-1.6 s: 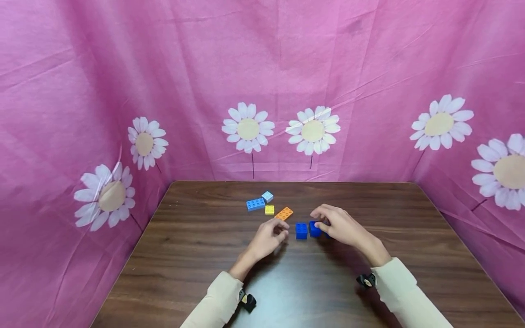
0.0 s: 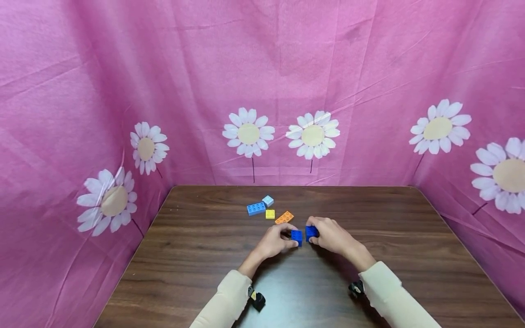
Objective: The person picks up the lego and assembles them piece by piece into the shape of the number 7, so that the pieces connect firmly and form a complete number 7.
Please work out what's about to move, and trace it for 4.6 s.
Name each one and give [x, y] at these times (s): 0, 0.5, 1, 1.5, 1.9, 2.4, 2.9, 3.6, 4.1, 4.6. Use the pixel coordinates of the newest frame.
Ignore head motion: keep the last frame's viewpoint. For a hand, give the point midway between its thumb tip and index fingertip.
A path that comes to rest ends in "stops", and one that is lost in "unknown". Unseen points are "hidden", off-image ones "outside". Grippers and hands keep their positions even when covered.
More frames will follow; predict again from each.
dark blue square brick: [312, 233] [311, 230] [310, 224] [306, 222] [302, 223] [299, 223] [297, 225] stops
right hand: [315, 237] [314, 233] [313, 226] [309, 224] [304, 225] [300, 227] [299, 228] stops

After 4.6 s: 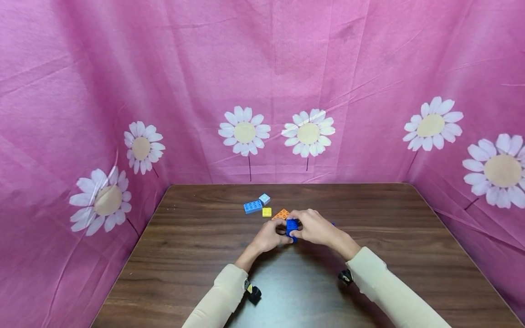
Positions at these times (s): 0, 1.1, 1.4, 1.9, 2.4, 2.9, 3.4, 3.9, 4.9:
right hand: [295, 229] [294, 230] [294, 230] [294, 231] [293, 232] [297, 230] [311, 224] [328, 219] [335, 232]

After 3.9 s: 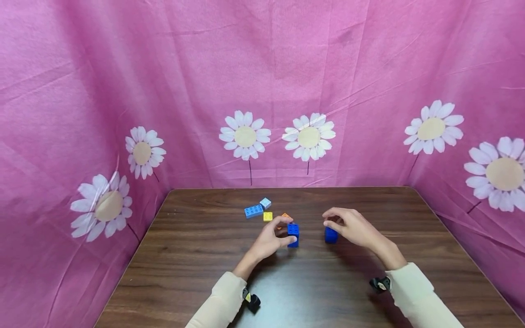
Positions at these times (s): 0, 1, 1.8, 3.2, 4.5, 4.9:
dark blue square brick: [331, 235] [330, 235] [331, 234] [331, 231] [323, 223] [320, 219]
right hand: [330, 223] [337, 236] [334, 236] [334, 232] [325, 223] [320, 220]

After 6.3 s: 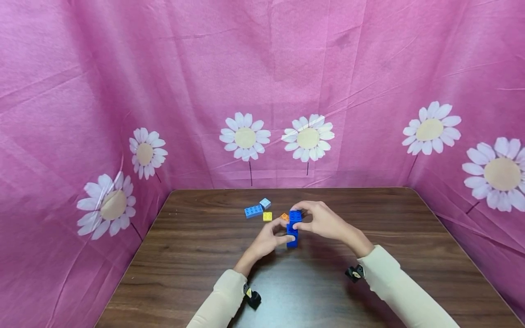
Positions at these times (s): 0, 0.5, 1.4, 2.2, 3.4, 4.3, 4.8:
left hand: [299, 235] [299, 235] [299, 234] [299, 234] [299, 235] [293, 236] [291, 218]

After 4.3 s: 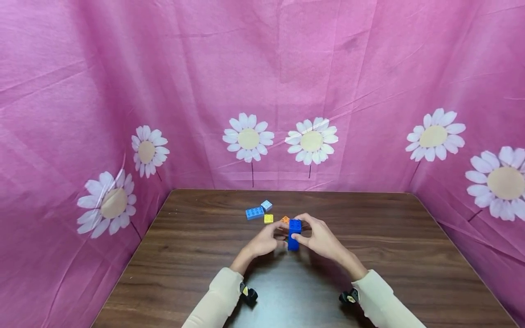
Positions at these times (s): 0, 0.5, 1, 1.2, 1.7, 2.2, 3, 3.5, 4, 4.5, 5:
flat orange lego plate: [285, 220] [285, 220] [287, 222] [287, 222] [286, 222] [286, 219] [281, 210] [277, 209] [277, 209] [282, 212] [289, 216]
left hand: [295, 239] [294, 221] [293, 222] [292, 223] [292, 224] [293, 222] [289, 213] [286, 211] [287, 212] [293, 215] [301, 221]

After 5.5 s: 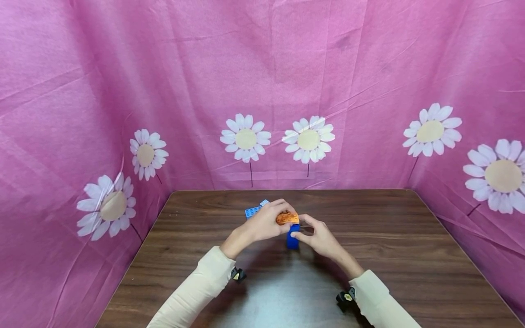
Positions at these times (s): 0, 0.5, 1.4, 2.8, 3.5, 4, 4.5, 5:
left hand: [300, 223] [299, 225] [301, 227] [300, 226] [301, 227] [299, 222] [277, 204] [266, 207]
right hand: [297, 229] [297, 229] [297, 229] [297, 229] [296, 228] [295, 227] [299, 226] [309, 222]

